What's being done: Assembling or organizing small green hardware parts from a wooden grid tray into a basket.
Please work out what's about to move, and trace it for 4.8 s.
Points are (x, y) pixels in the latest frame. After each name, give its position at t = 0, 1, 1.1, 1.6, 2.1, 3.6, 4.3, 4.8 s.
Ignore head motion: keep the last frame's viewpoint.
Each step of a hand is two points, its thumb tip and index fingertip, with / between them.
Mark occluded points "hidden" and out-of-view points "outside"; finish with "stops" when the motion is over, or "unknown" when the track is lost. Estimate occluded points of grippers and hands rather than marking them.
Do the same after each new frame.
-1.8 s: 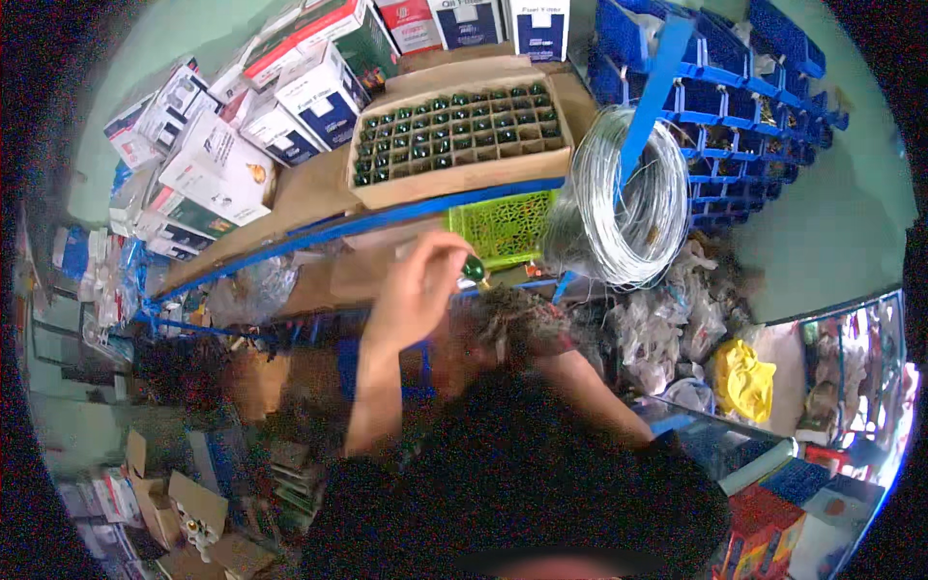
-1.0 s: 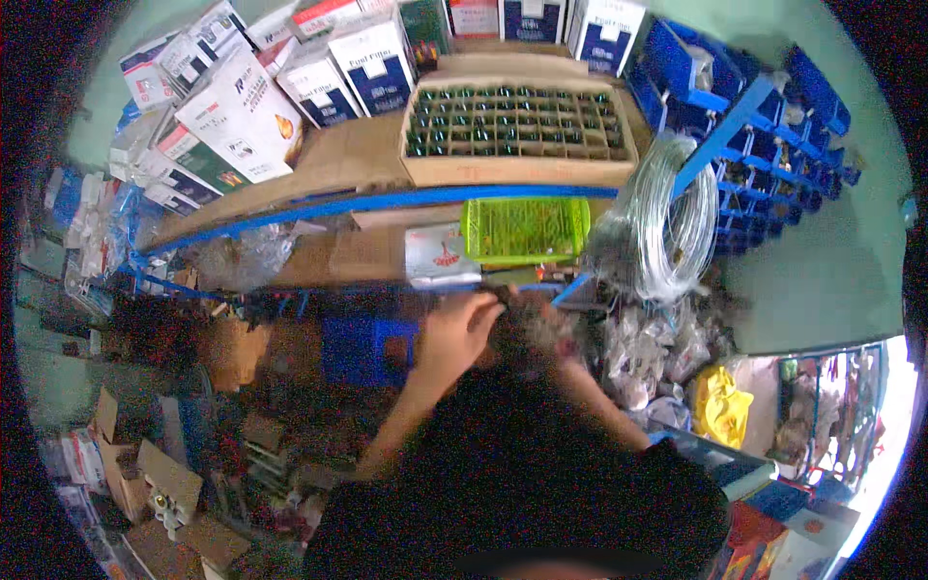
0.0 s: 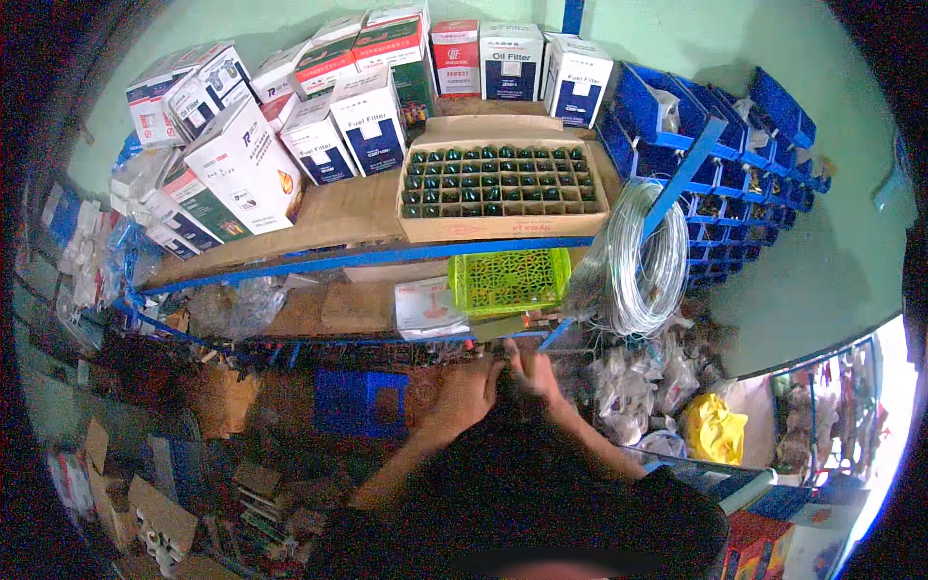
dirty patterned rag: (516, 386) (534, 368) (529, 359) (533, 364) (538, 372) (492, 337) (416, 275) (446, 323)
small green bulb: hidden (525, 335) (513, 303) (581, 163) hidden hidden hidden hidden
small green bulb: hidden hidden hidden hidden hidden (519, 285) (477, 302) (472, 311)
left hand: (501, 370)/(497, 355) (519, 349)/(530, 320) (525, 315)/(539, 287) (577, 179)/(575, 145) (579, 201)/(577, 183) (490, 371)/(488, 336) (423, 286)/(409, 272) (460, 319)/(457, 289)
right hand: (514, 353)/(511, 339) (542, 337)/(529, 325) (540, 341)/(523, 327) (555, 352)/(527, 343) (550, 339)/(516, 364) (533, 304)/(538, 286) (492, 324)/(497, 309) (488, 326)/(495, 311)

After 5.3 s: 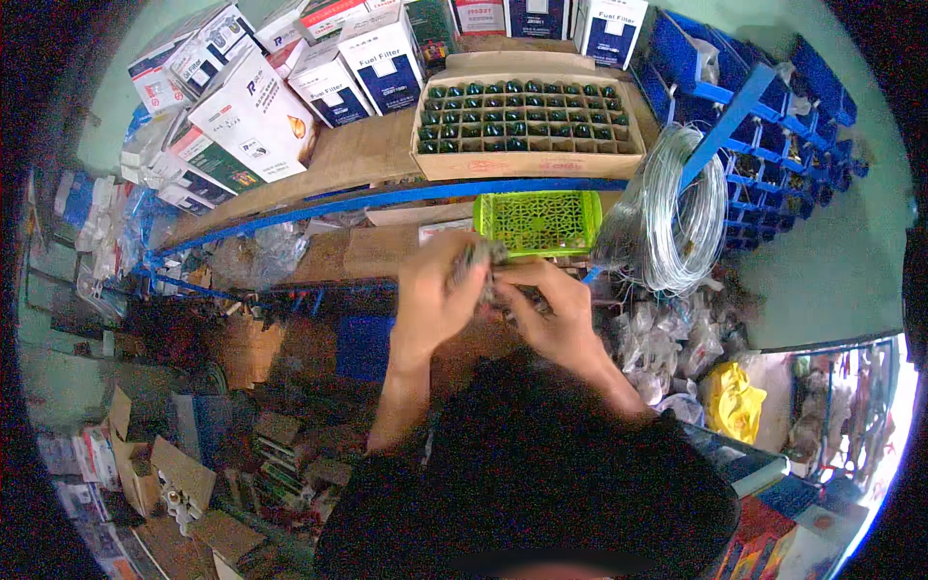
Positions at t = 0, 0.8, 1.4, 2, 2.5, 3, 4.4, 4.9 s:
dirty patterned rag: (476, 267) (478, 272) (433, 265) (444, 282) (423, 278) (431, 276) (420, 241) (407, 252)
small green bulb: hidden hidden (502, 273) (633, 111) hidden hidden hidden hidden
left hand: (485, 256)/(479, 238) (491, 274)/(485, 247) (423, 261)/(419, 239) (453, 282)/(448, 256) (436, 273)/(435, 252) (445, 279)/(441, 257) (417, 247)/(420, 233) (404, 247)/(403, 220)
right hand: (503, 292)/(506, 275) (504, 293)/(515, 273) (509, 306)/(509, 258) (637, 131)/(642, 96) (642, 130)/(649, 120) (641, 119)/(642, 108) (444, 284)/(444, 266) (464, 281)/(464, 255)

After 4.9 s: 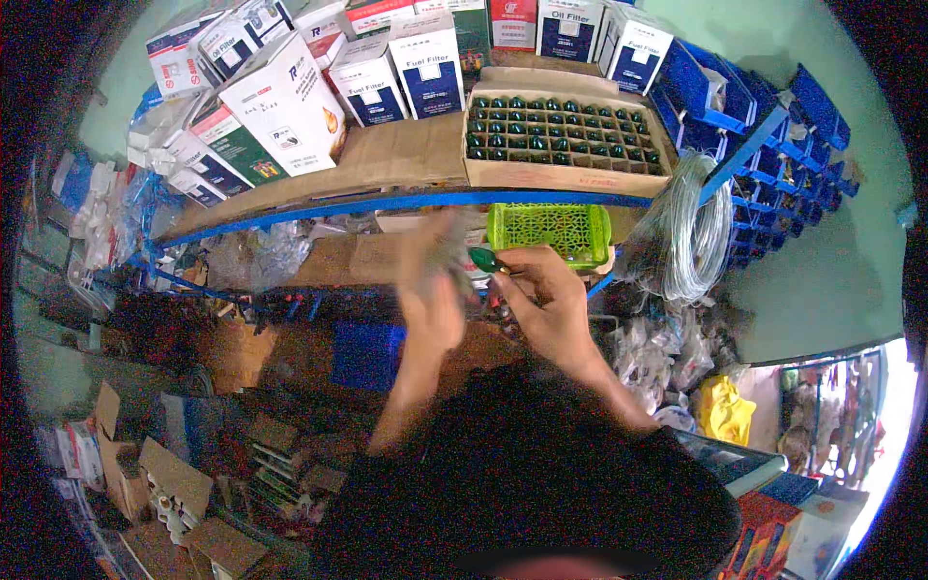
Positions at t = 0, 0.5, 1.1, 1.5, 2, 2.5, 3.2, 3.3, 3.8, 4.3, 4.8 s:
dirty patterned rag: (450, 254) (482, 258) (493, 272) (519, 292) (474, 262) (458, 278) (454, 253) (464, 260) (506, 297) (500, 296) (509, 302)
small green bulb: (483, 260) hidden hidden hidden (513, 278) (512, 285) (571, 260) (621, 207) hidden hidden hidden
left hand: (447, 248)/(446, 221) (479, 255)/(474, 225) (499, 264)/(498, 239) (523, 287)/(519, 250) (486, 255)/(468, 232) (461, 266)/(463, 241) (474, 249)/(467, 235) (473, 251)/(470, 236) (522, 294)/(512, 282) (519, 295)/(511, 277) (526, 302)/(513, 297)
right hand: (500, 285)/(502, 259) (507, 287)/(518, 254) (526, 285)/(539, 259) (528, 286)/(529, 272) (532, 288)/(535, 286) (532, 304)/(537, 287) (571, 285)/(579, 244) (616, 225)/(633, 189) (655, 145)/(654, 117) (641, 141)/(631, 128) (632, 137)/(631, 129)

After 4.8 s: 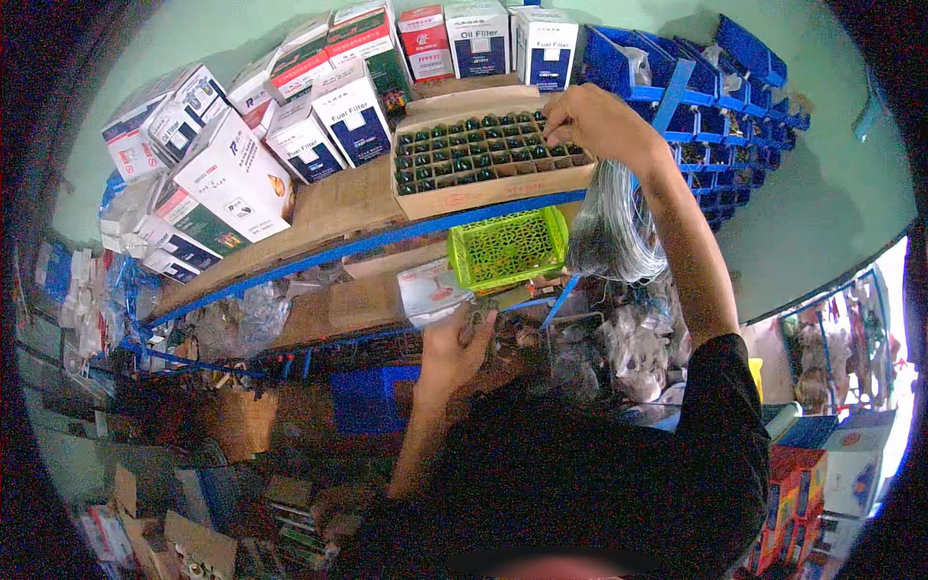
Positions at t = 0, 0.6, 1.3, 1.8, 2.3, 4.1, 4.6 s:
dirty patterned rag: (474, 320) (441, 295) (479, 311) (464, 293) (459, 293) (478, 299) (504, 288)
small green bulb: hidden (534, 183) (491, 300) (486, 296) (481, 297) hidden (531, 273)
left hand: (490, 317)/(477, 315) (432, 294)/(455, 280) (490, 306)/(492, 275) (472, 287)/(465, 270) (464, 287)/(459, 268) (481, 301)/(476, 266) (526, 289)/(531, 253)
right hand: (559, 137)/(557, 130) (558, 183)/(553, 168) (501, 306)/(503, 297) (499, 315)/(502, 293) (500, 313)/(509, 283) (520, 314)/(519, 302) (540, 295)/(548, 271)

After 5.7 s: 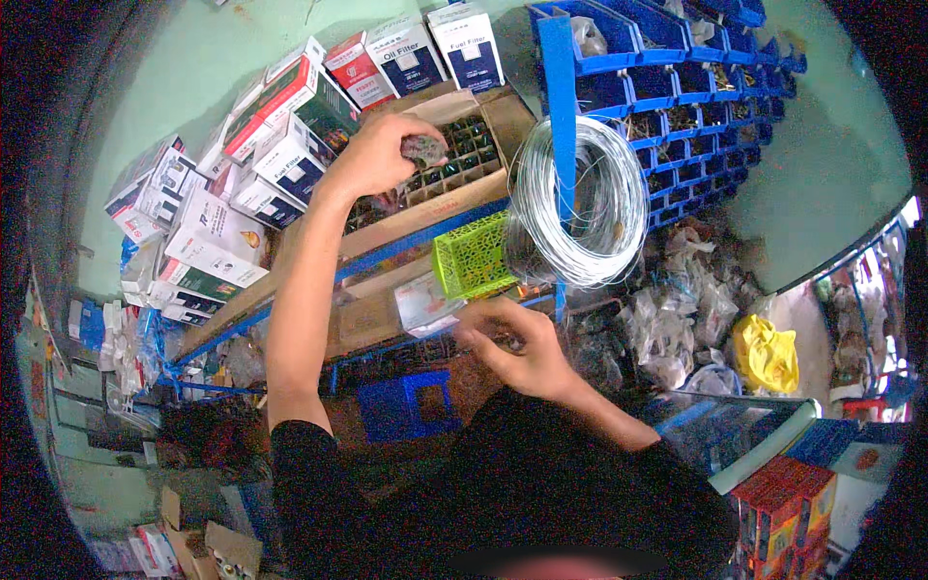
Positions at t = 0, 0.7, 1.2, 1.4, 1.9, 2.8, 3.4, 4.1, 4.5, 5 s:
dirty patterned rag: (420, 149) (374, 250) (411, 300) (375, 309) (409, 310) (406, 320) (397, 296) (361, 212) (375, 218) (346, 263)
small green bulb: hidden (445, 239) (423, 286) (416, 301) (422, 304) (431, 309) (442, 278) hidden hidden hidden
left hand: (409, 157)/(433, 144) (412, 240)/(418, 217) (422, 283)/(425, 279) (372, 284)/(385, 279) (411, 298)/(420, 284) (400, 303)/(407, 280) (435, 282)/(433, 252) (417, 149)/(414, 140) (425, 165)/(424, 157) (390, 247)/(390, 223)
right hand: (467, 341)/(464, 319) (479, 283)/(488, 238) (449, 325)/(448, 307) (443, 321)/(440, 302) (447, 318)/(445, 306) (463, 331)/(451, 317) (474, 306)/(483, 270) (477, 335)/(487, 285) (473, 338)/(474, 298) (466, 283)/(477, 236)

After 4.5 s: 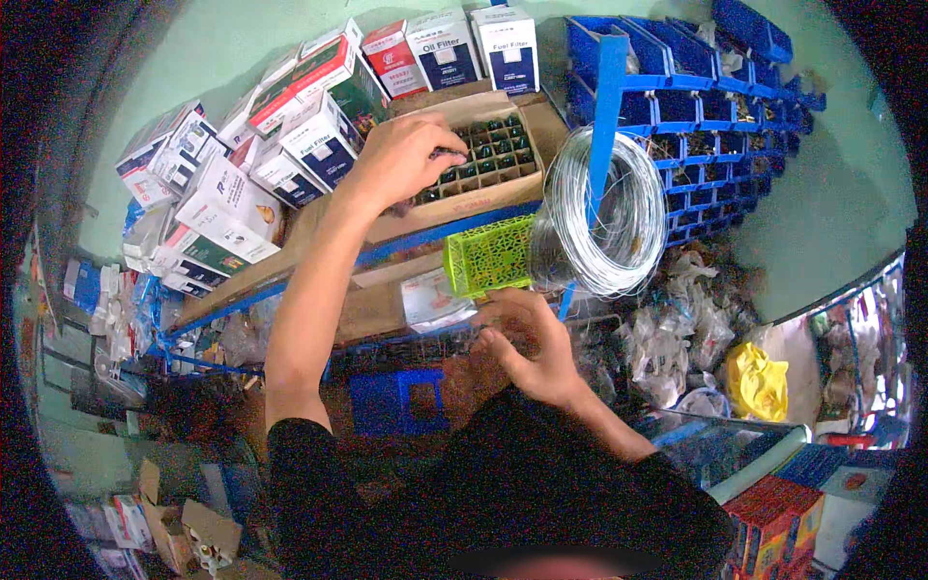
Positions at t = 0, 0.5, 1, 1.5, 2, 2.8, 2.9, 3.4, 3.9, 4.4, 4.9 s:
dirty patterned rag: (402, 206) (377, 245) (402, 317) (466, 279) (436, 307) (448, 300) (448, 298) (456, 303) (461, 296) (500, 297) (496, 302)
small green bulb: hidden (453, 229) (418, 295) (382, 297) hidden hidden hidden (460, 319) (463, 314) (419, 202) hidden
left hand: (458, 159)/(457, 151) (424, 235)/(427, 211) (429, 306)/(422, 282) (391, 307)/(367, 286) (425, 315)/(419, 311) (453, 320)/(442, 317) (453, 323)/(447, 321) (450, 333)/(448, 331) (460, 320)/(450, 324) (430, 212)/(417, 188) (452, 160)/(446, 145)
right hand: (490, 335)/(496, 295) (494, 279)/(509, 234) (425, 327)/(437, 297) (476, 294)/(472, 270) (445, 283)/(436, 270) (452, 298)/(456, 273) (454, 289)/(460, 270) (483, 294)/(474, 288) (484, 285)/(476, 281) (535, 281)/(489, 292) (519, 285)/(484, 299)

